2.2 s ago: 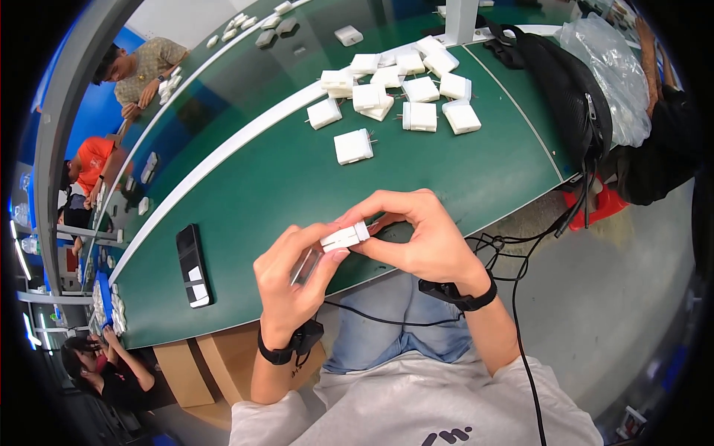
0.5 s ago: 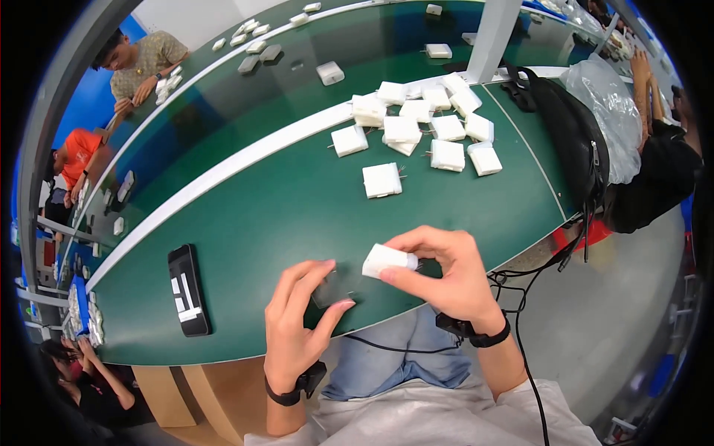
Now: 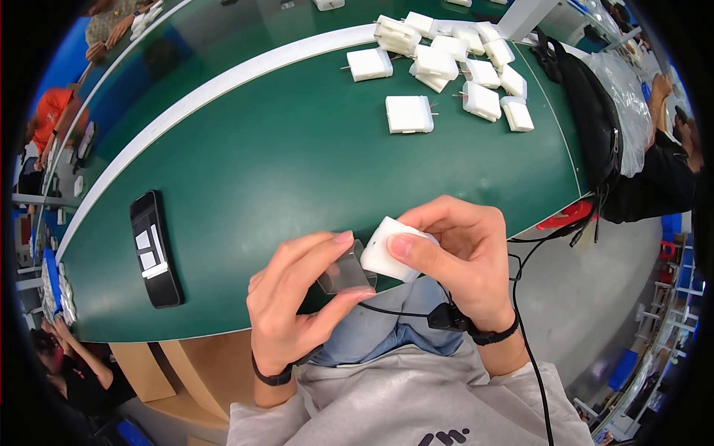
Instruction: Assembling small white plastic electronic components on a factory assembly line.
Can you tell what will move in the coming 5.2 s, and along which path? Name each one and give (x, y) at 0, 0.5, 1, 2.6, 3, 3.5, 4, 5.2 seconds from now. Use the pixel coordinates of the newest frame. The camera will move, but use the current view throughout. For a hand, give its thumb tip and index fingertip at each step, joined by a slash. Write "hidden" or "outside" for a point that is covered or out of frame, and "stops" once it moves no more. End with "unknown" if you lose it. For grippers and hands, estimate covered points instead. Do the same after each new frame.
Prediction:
white plastic component with wire leads: (395, 250) (388, 274) (386, 285) (420, 205) (425, 209) (425, 206) (444, 188) (433, 179)
clear plastic shell: (345, 270) (348, 284) (350, 289) (402, 206) (407, 205) (407, 201) (427, 177) (421, 172)
left hand: (370, 288)/(346, 238) (370, 290)/(355, 241) (372, 297)/(352, 251) (184, 13)/(177, 10) (192, 26)/(185, 19) outside outside (416, 224)/(460, 137)
right hand: (396, 248)/(392, 232) (385, 270)/(385, 253) (388, 273)/(384, 261) (427, 208)/(433, 201) (423, 221)/(435, 208) (421, 218)/(434, 202) (442, 199)/(459, 186) (432, 193)/(442, 189)

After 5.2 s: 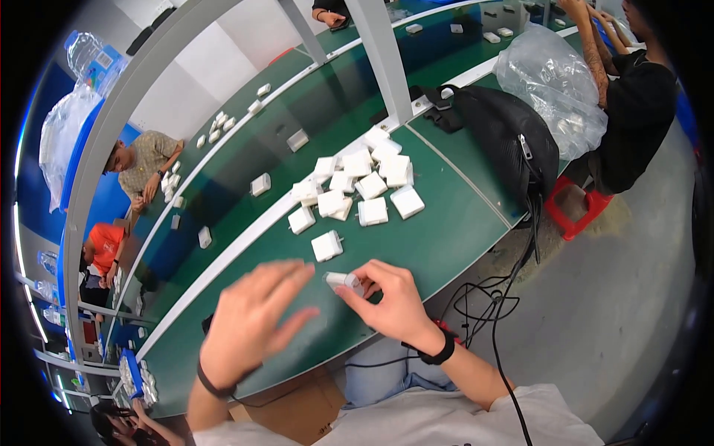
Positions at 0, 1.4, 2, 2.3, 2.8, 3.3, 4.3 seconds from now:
white plastic component with wire leads: (343, 281) (333, 343) stops
clear plastic shell: (332, 280) (328, 350) (326, 352) stops
left hand: (311, 312)/(309, 268) (342, 348)/(322, 327) (344, 353)/(322, 332) (345, 352)/(323, 328) (349, 354)/(322, 324) (348, 361)/(327, 328) (345, 349)/(321, 325)
right hand: (342, 290)/(353, 284) (342, 339)/(337, 328) (341, 339)/(336, 330) (340, 337)/(336, 329) (351, 332)/(339, 319) (351, 346)/(329, 332) (340, 333)/(339, 328)

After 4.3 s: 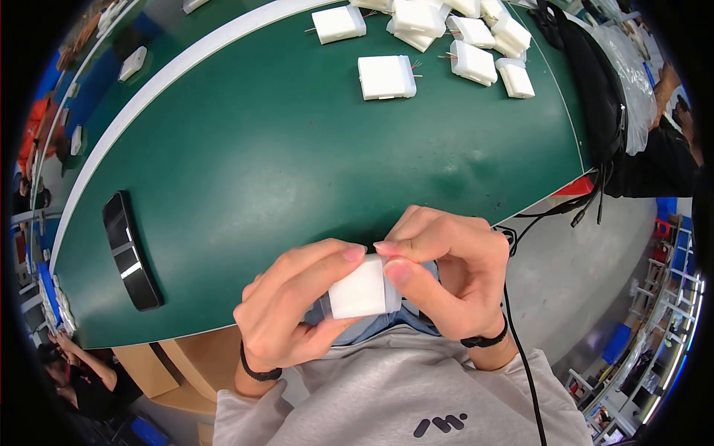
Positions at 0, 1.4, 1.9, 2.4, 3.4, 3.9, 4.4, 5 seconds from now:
white plastic component with wire leads: (363, 288) (332, 302) (434, 331) (380, 391) (346, 316) (325, 288) (342, 316) (339, 350)
clear plastic shell: (338, 294) (313, 308) (404, 332) (349, 391) (327, 321) (309, 295) (327, 321) (324, 362)
left hand: (374, 288)/(350, 246) (365, 289)/(350, 251) (392, 281)/(373, 235) (385, 305)/(355, 261) (381, 291)/(353, 238) (389, 310)/(352, 246) (387, 299)/(364, 246) (375, 291)/(319, 240)
right hand: (388, 265)/(389, 256) (390, 270)/(382, 256) (421, 281)/(402, 228) (396, 311)/(380, 253) (392, 301)/(370, 227) (388, 308)/(367, 244) (394, 294)/(375, 254) (361, 290)/(357, 185)

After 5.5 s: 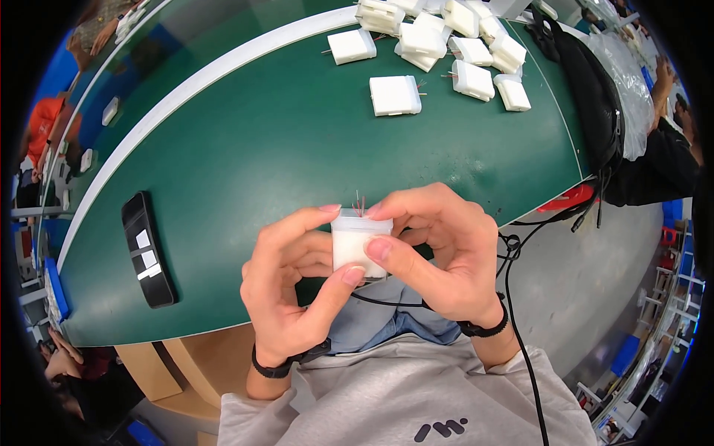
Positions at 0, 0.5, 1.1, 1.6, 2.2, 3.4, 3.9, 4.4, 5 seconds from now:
white plastic component with wire leads: (360, 244) (338, 249) (347, 223) (334, 228) (268, 188) (115, 82) stops
clear plastic shell: (359, 259) (336, 263) (350, 236) (334, 237) (267, 192) (115, 82) stops
left hand: (355, 263)/(323, 205) (320, 254)/(308, 203) (343, 250)/(316, 194) (331, 256)/(322, 217) (285, 230)/(258, 193) (257, 106)/(259, 71) (555, 409)/(584, 346) (549, 410)/(570, 388) (387, 291)/(382, 276)
right hand: (373, 246)/(374, 213) (375, 254)/(372, 168) (352, 236)/(364, 198) (358, 235)/(360, 216) (332, 258)/(342, 236) (360, 246)/(356, 240) (590, 365)/(505, 437) (568, 350)/(472, 445) (434, 321)/(432, 326)

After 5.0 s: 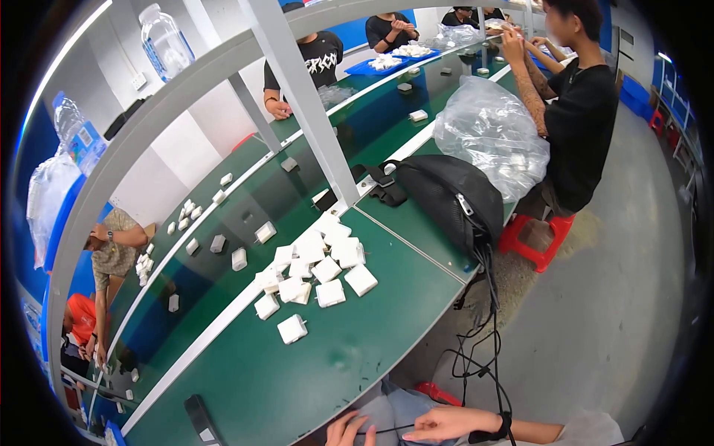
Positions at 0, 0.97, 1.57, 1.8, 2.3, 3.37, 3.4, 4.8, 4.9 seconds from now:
left hand: (374, 429)/(367, 421) (399, 401)/(391, 393) (391, 398)/(379, 388) (391, 391)/(377, 380) (372, 387)/(350, 366) (394, 365)/(384, 347) (391, 368)/(381, 351) (282, 250)/(288, 244) (290, 251)/(294, 245)
right hand: (411, 439)/(426, 442) (439, 425)/(448, 425) (487, 399)/(485, 399) (503, 396)/(504, 399) (454, 387)/(461, 384) (496, 382)/(509, 376) (497, 381)/(508, 375) (468, 405)/(477, 404) (465, 403)/(473, 401)

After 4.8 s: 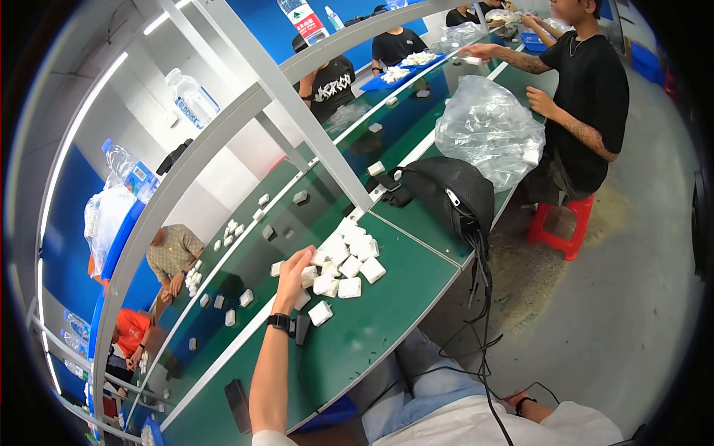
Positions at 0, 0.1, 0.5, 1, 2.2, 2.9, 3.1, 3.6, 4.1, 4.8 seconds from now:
left hand: (308, 253)/(315, 249) (314, 253)/(320, 249) (301, 264)/(302, 262) (322, 371)/(331, 337) outside outside outside outside outside (285, 349)/(316, 323)
right hand: (501, 400)/(511, 399) (498, 397)/(507, 395) (482, 395)/(494, 394) (480, 397)/(491, 392) (479, 401)/(489, 400) (484, 396)/(493, 395) (488, 399)/(497, 398) (493, 404)/(500, 405) (483, 396)/(486, 394) (508, 405)/(511, 405)

